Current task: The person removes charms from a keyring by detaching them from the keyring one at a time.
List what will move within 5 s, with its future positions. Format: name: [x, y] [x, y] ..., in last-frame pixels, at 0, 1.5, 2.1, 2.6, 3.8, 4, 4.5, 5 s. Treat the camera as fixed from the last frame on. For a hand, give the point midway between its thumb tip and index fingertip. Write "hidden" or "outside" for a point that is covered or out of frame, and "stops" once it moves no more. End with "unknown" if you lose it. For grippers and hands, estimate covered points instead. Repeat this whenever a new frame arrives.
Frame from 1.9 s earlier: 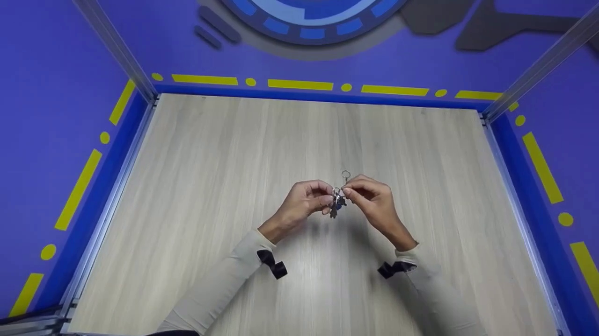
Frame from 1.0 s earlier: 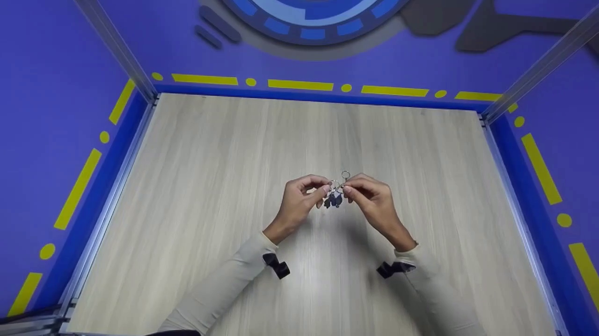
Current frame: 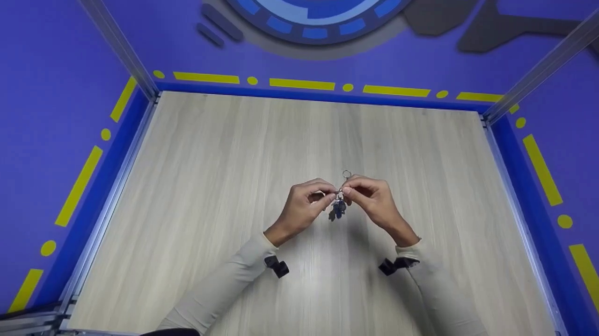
keyring with bunch of charms: [338, 205] [334, 198] [339, 201] [342, 198] [332, 197] [330, 196] [334, 197] [336, 200]
left hand: [340, 198] [337, 192] [343, 194] [345, 194] [331, 190] [332, 190] [336, 191] [342, 195]

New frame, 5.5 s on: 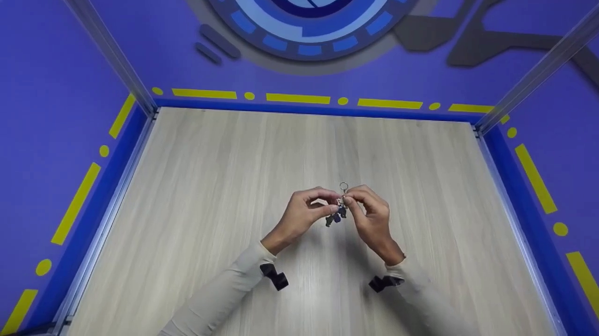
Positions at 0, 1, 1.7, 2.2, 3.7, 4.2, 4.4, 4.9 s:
keyring with bunch of charms: [337, 211] [336, 212] [330, 212] [330, 212] [329, 213] [324, 212] [322, 214] [319, 216]
left hand: [343, 206] [338, 211] [332, 206] [330, 205] [335, 209] [331, 208] [329, 207] [326, 209]
right hand: [347, 202] [345, 203] [343, 207] [342, 208] [339, 209] [347, 201] [350, 201] [336, 195]

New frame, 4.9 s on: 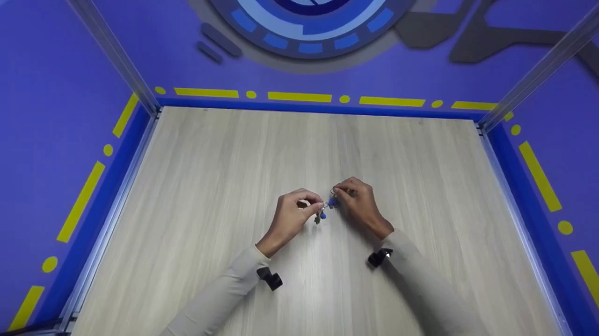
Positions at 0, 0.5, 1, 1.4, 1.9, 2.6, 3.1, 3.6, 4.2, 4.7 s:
right hand: [337, 193] [333, 184] [334, 183] [337, 183] [329, 198] [325, 211] [331, 209] [326, 213] [328, 214] [336, 209]

